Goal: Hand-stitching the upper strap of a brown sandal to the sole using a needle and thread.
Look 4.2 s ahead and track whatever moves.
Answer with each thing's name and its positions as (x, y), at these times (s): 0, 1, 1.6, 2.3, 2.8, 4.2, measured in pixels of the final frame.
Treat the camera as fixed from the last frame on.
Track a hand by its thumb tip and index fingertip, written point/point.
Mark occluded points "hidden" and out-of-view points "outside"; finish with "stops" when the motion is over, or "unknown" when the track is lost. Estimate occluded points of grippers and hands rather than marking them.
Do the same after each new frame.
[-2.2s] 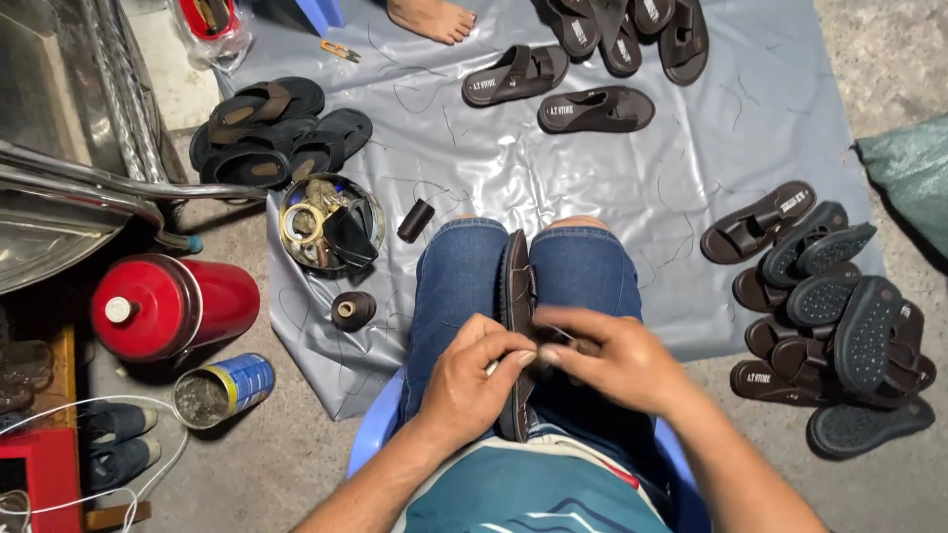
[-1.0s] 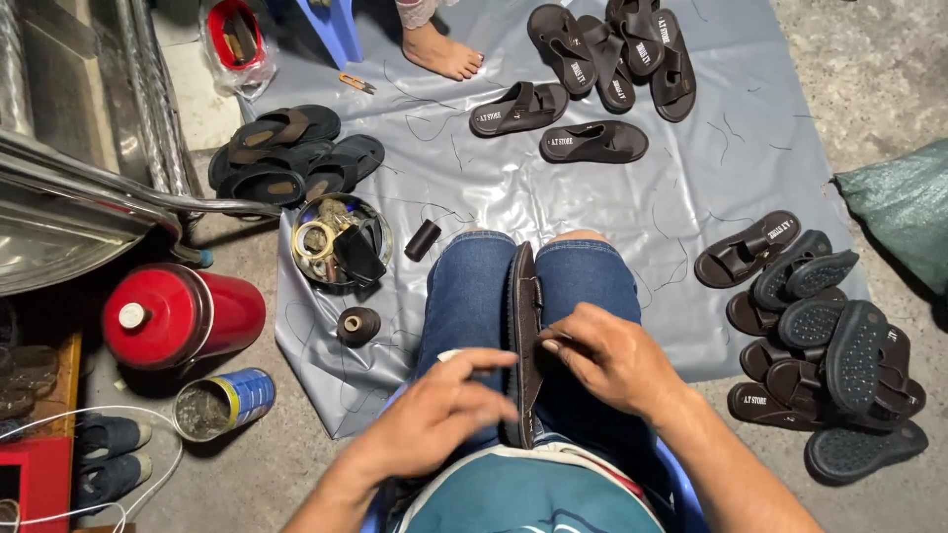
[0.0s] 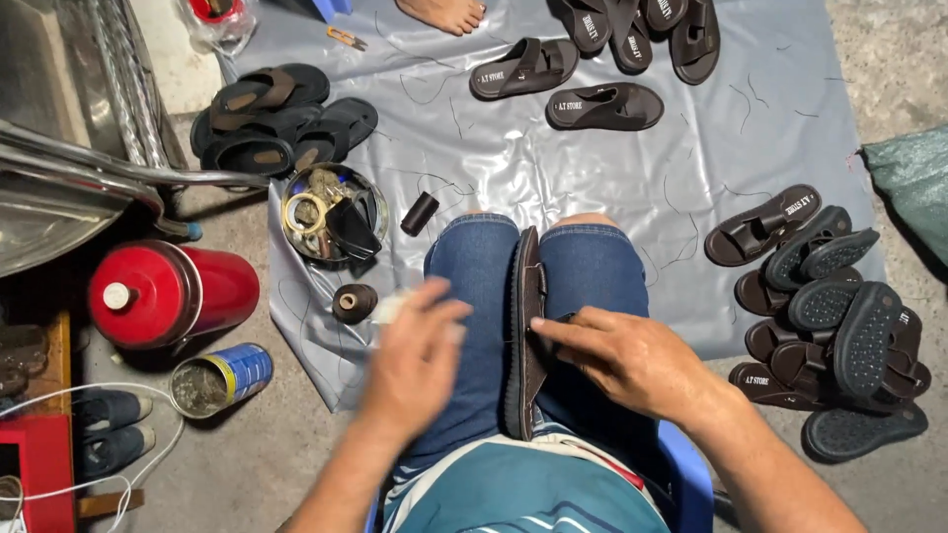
left hand: (448, 331)/(460, 309) (535, 372)/(537, 344) (480, 368)/(490, 354) (493, 361)/(543, 318) (537, 347)/(542, 341) (507, 367)/(513, 359)
right hand: (568, 362)/(534, 324) (572, 361)/(545, 327) (561, 357)/(541, 335) (583, 364)/(545, 327) (611, 365)/(569, 323) (662, 299)/(629, 301)

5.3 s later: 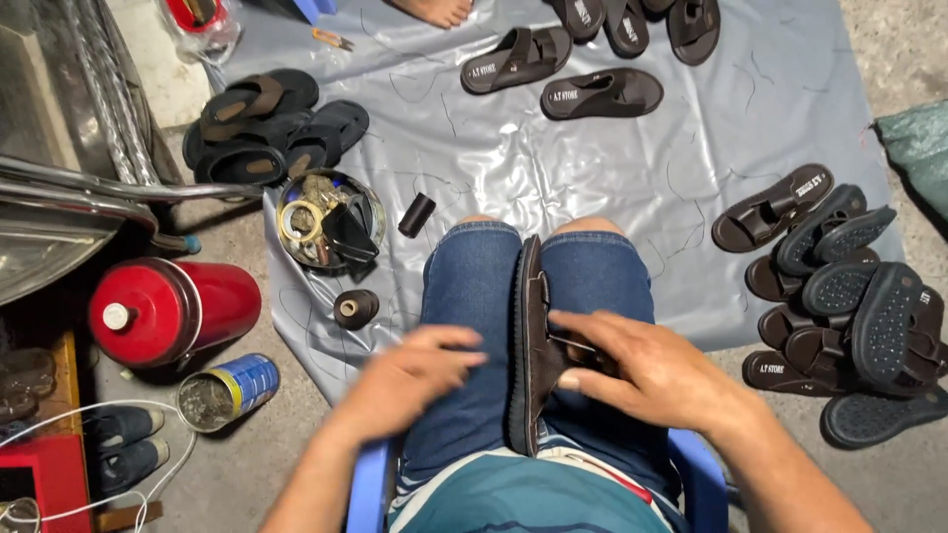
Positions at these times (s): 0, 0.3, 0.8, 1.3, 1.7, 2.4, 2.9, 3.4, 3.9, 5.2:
stitching awl needle: (579, 346) (563, 334) hidden hidden hidden hidden hidden hidden (621, 366) (584, 358)
dark stitching thread: hidden hidden hidden hidden hidden hidden hidden (557, 347) (567, 359) (528, 357)
left hand: (448, 361)/(471, 342) (464, 350)/(469, 317) (536, 382)/(534, 353) (537, 382)/(532, 350) (543, 393)/(534, 357) (529, 392)/(524, 358) (503, 377)/(514, 370) (496, 372)/(540, 323) (547, 366)/(552, 353) (484, 379)/(483, 344)
right hand: (568, 372)/(549, 323) (590, 368)/(541, 341) (581, 370)/(546, 335) (561, 353)/(542, 331) (584, 369)/(548, 340) (550, 366)/(536, 339) (561, 369)/(536, 344) (617, 379)/(561, 334) (599, 393)/(577, 327) (562, 357)/(554, 348)

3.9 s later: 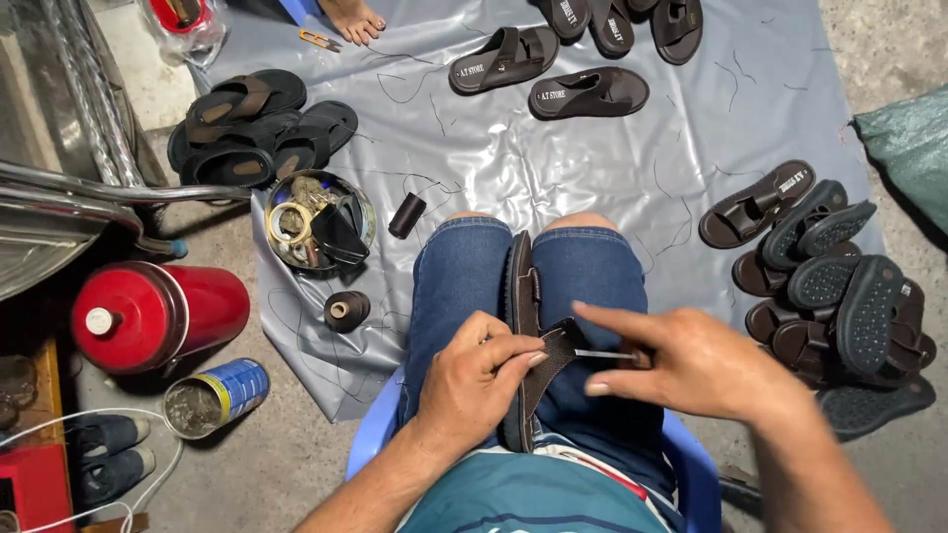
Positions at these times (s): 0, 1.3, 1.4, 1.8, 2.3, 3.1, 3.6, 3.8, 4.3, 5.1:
brown sandal with dark sole: (524, 341) (521, 348) (521, 345) (520, 343) (520, 353) (519, 343) (521, 332) (519, 335) (521, 340) (510, 360)
stitching awl needle: (610, 355) (573, 348) (581, 335) (582, 331) (576, 349) hidden hidden hidden hidden (576, 349)
dark stitching thread: (557, 349) (518, 349) (520, 355) hidden hidden hidden hidden hidden hidden hidden
left hand: (537, 357)/(542, 345) (475, 372)/(472, 337) (479, 387)/(488, 374) (399, 380)/(427, 357) (473, 365)/(495, 334) (517, 369)/(501, 340) (528, 370)/(518, 342) (526, 373)/(519, 343) (499, 361)/(505, 352) (525, 358)/(532, 346)
right hand: (589, 383)/(567, 318) (551, 347)/(544, 339) (550, 338)/(541, 334) (553, 331)/(542, 325) (547, 347)/(538, 333) (572, 349)/(524, 327) (559, 354)/(533, 326) (535, 342)/(540, 334) (558, 355)/(529, 328) (603, 368)/(553, 318)

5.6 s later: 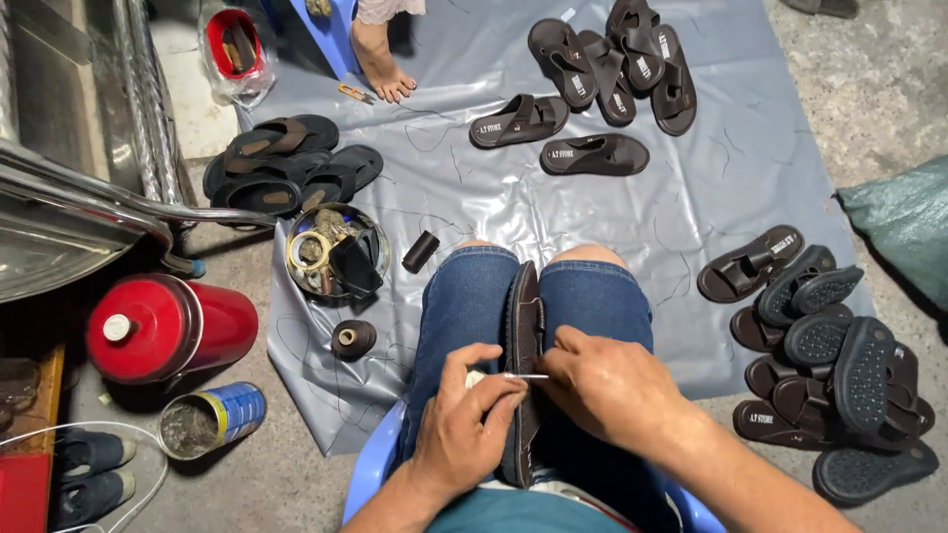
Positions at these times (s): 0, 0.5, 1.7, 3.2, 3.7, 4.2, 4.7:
stitching awl needle: (533, 376) hidden hidden hidden (506, 364) (614, 366) (561, 350)
dark stitching thread: hidden (531, 362) hidden hidden (496, 365) (552, 365) hidden
left hand: (511, 397)/(516, 385) (481, 385)/(488, 353) (519, 394)/(507, 353) (501, 404)/(499, 375) (483, 365)/(495, 346) (516, 381)/(526, 337) (517, 365)/(523, 362)
right hand: (539, 385)/(560, 382) (574, 365)/(563, 326) (571, 369)/(526, 342) (538, 374)/(527, 357) (545, 377)/(522, 354) (638, 376)/(585, 332) (543, 365)/(532, 341)

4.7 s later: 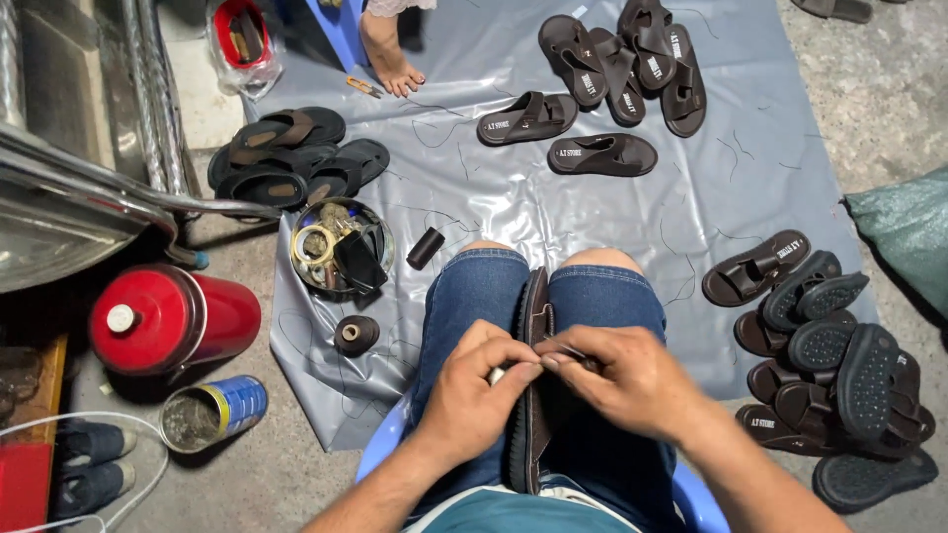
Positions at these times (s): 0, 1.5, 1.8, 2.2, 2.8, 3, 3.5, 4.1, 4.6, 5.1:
stitching awl needle: (575, 357) (584, 356) (597, 364) (547, 361) hidden hidden hidden hidden (607, 363) (552, 384)
dark stitching thread: hidden hidden (519, 368) hidden hidden hidden hidden hidden (579, 366) hidden
left hand: (530, 371)/(537, 368) (519, 387)/(521, 348) (425, 348)/(449, 358) (529, 397)/(513, 351) (531, 396)/(527, 367) (535, 392)/(533, 365) (498, 393)/(508, 375) (505, 386)/(540, 348) (556, 376)/(566, 365) (529, 400)/(534, 390)
right hand: (557, 371)/(546, 347) (560, 358)/(552, 350) (581, 395)/(556, 338) (593, 386)/(540, 354) (592, 389)/(542, 353) (582, 391)/(547, 350) (564, 380)/(542, 353) (571, 388)/(538, 352) (645, 389)/(589, 342) (557, 383)/(568, 376)

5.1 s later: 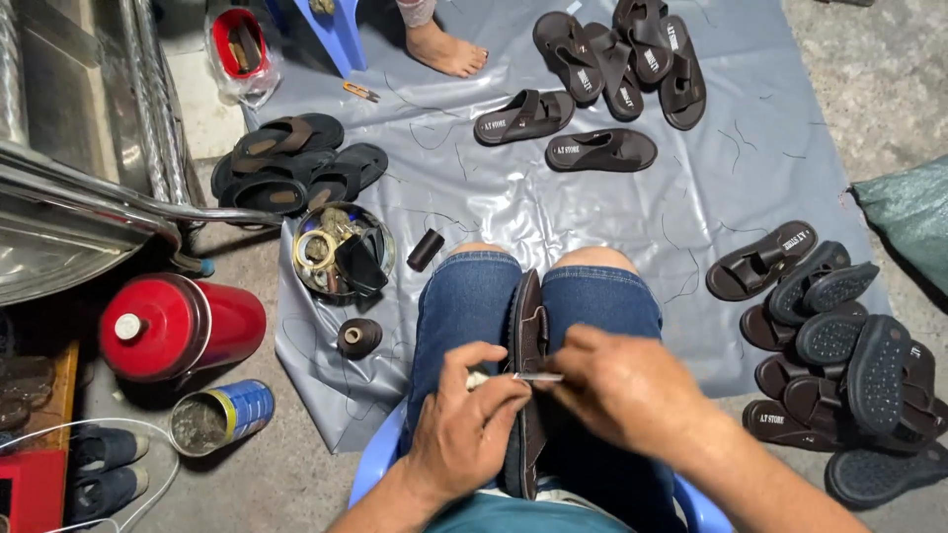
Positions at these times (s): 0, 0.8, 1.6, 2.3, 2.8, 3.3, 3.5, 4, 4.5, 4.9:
stitching awl needle: (539, 378) (569, 344) hidden hidden hidden hidden hidden (622, 366) (611, 334) hidden
dark stitching thread: hidden hidden hidden hidden hidden hidden hidden (560, 374) (544, 343) (548, 343)
left hand: (514, 394)/(520, 385) (481, 449)/(491, 404) (498, 381)/(492, 337) (524, 382)/(522, 356) (493, 384)/(498, 361) (491, 358)/(501, 325) (485, 376)/(541, 322) (533, 360)/(542, 347) (517, 350)/(524, 341) (509, 383)/(515, 372)
right hand: (543, 377)/(556, 369) (549, 351)/(539, 339) (582, 372)/(527, 342) (570, 372)/(535, 339) (547, 360)/(529, 338) (558, 364)/(530, 341) (566, 375)/(531, 340) (603, 392)/(572, 325) (563, 344)/(559, 332) (543, 365)/(555, 363)

